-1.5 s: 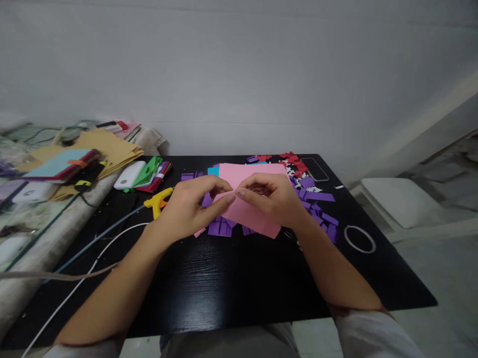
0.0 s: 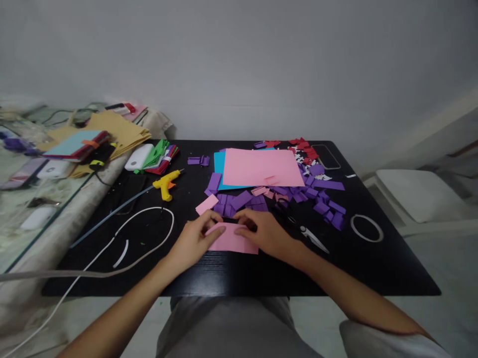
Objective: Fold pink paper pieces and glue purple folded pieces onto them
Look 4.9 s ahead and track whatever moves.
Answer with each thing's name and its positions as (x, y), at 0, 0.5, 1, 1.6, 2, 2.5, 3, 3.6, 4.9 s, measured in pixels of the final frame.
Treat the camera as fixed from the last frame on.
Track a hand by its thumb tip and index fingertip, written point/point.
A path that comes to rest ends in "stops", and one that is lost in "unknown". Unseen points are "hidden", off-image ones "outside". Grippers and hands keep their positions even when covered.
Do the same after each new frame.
folded pink paper: (232, 239) (226, 248) (226, 247) (229, 247) (232, 247) (232, 247) (232, 247) (223, 248) (230, 226)
left hand: (225, 226)/(222, 224) (221, 260)/(227, 241) (228, 272)/(226, 243) (230, 270)/(226, 242) (234, 267)/(233, 237) (235, 264)/(233, 237) (235, 264)/(232, 237) (216, 280)/(213, 245) (227, 217)/(224, 202)
right hand: (236, 228)/(232, 220) (219, 283)/(222, 242) (221, 290)/(224, 243) (231, 283)/(233, 243) (247, 285)/(246, 248) (240, 263)/(240, 239) (246, 260)/(242, 239) (233, 265)/(233, 240) (237, 218)/(239, 208)

